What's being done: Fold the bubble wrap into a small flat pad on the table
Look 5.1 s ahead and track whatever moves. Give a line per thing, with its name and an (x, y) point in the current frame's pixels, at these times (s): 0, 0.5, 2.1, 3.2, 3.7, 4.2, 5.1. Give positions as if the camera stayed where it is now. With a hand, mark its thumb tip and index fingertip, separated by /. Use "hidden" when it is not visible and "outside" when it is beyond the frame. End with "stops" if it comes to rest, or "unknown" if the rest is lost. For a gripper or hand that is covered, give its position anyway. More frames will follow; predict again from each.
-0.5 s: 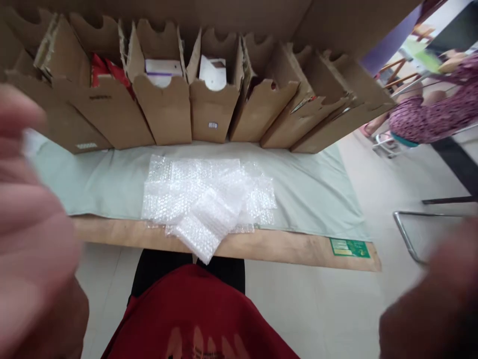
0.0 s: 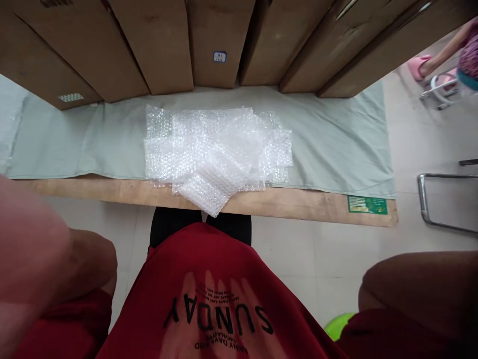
clear bubble wrap sheet: (220, 172) (220, 172) (292, 82) (219, 152) stops
clear bubble wrap sheet: hidden hidden hidden hidden hidden outside (254, 159)

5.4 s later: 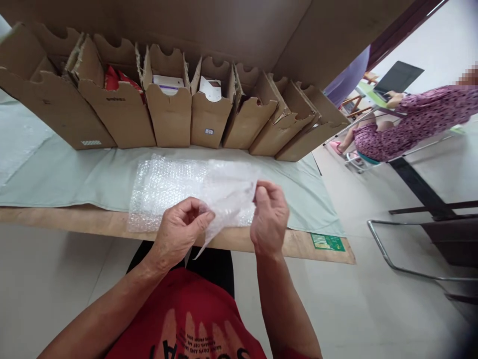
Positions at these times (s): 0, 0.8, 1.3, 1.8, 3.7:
clear bubble wrap sheet: (228, 202) (228, 218) (202, 198) (200, 200) (204, 202)
stack of bubble wrap sheets: (179, 191) (179, 191) (179, 191) (194, 196) (208, 201)
left hand: (218, 215)/(207, 216) (193, 239)/(196, 247) (183, 254)/(190, 258) (141, 192)/(129, 187) (185, 195)/(174, 189)
right hand: (261, 190)/(256, 188) (258, 187)/(258, 198) (204, 164)/(202, 158) (241, 192)/(253, 176) (239, 192)/(250, 172)

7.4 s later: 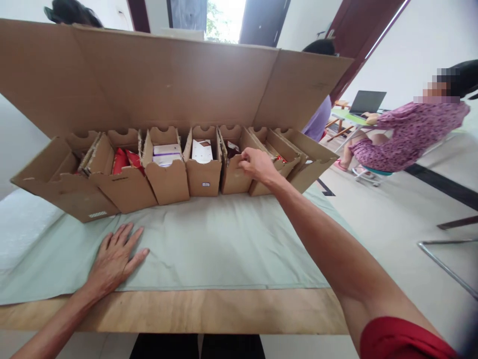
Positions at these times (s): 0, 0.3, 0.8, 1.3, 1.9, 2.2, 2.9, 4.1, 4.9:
left hand: (142, 249)/(139, 230) (144, 248)/(140, 230) (144, 247)/(141, 229) (143, 248)/(140, 229) (142, 249)/(139, 230) (141, 250)/(139, 230) (140, 253)/(137, 231) (102, 302)/(110, 278) outside
right hand: (243, 164)/(239, 160) (229, 167)/(228, 152) (216, 171)/(213, 170) (207, 168)/(207, 162) (239, 167)/(237, 159) (236, 170)/(235, 159) (287, 170)/(286, 160) unknown

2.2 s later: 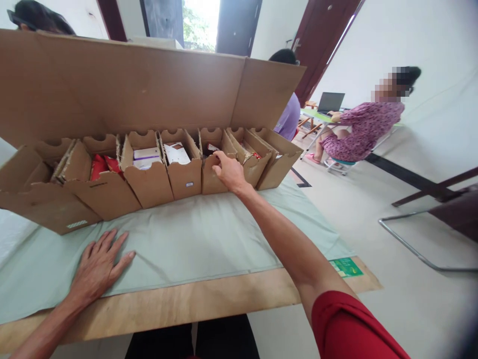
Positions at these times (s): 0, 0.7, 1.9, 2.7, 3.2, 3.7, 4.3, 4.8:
clear bubble wrap sheet: hidden hidden hidden outside (128, 289) (190, 245) stops
left hand: (129, 254)/(125, 235) (128, 256)/(123, 236) (89, 308)/(97, 284) outside (153, 250)/(161, 250) outside outside outside
right hand: (216, 168)/(215, 157) (262, 165)/(260, 155) unknown

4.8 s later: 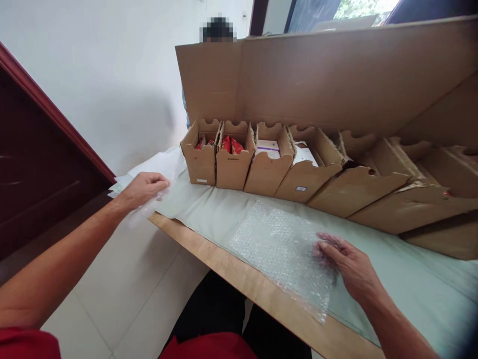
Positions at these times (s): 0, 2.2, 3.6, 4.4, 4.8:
clear bubble wrap sheet: (155, 189) (258, 232) (330, 283) (314, 272) (311, 272)
clear bubble wrap sheet: (285, 254) (275, 233) hidden hidden hidden
left hand: (169, 186)/(168, 189) (172, 195)/(171, 176) (267, 265)/(264, 270) (261, 243)/(251, 243) (255, 239)/(247, 235)
right hand: (316, 240)/(318, 236) (324, 248)/(326, 245) outside (417, 339)/(407, 336) (407, 335)/(412, 324)

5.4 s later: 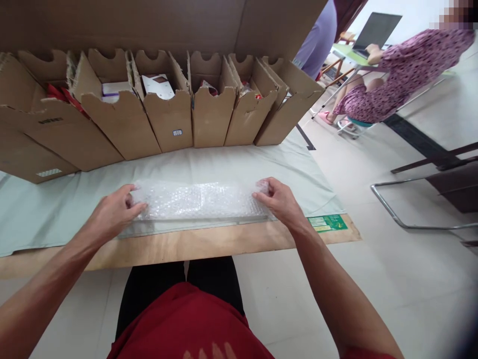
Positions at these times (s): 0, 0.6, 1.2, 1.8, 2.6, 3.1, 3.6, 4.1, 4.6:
clear bubble wrap sheet: (200, 201) (189, 201) (195, 200) (202, 221) (194, 199) (192, 195) (191, 196) (194, 200) (192, 194)
left hand: (145, 201)/(138, 190) (190, 224)/(194, 205) (197, 233)/(202, 213) (171, 242)/(196, 224) (184, 220)/(183, 206) (179, 219)/(175, 197) (182, 221)/(182, 207) (182, 222)/(185, 217) (181, 206)/(177, 195)
right hand: (254, 192)/(256, 187) (243, 195)/(243, 185) (246, 195)/(245, 179) (222, 285)/(217, 268) (205, 214)/(213, 189) (203, 208)/(208, 186) (207, 229)/(200, 226) (208, 223)/(203, 207) (203, 220)/(194, 210)

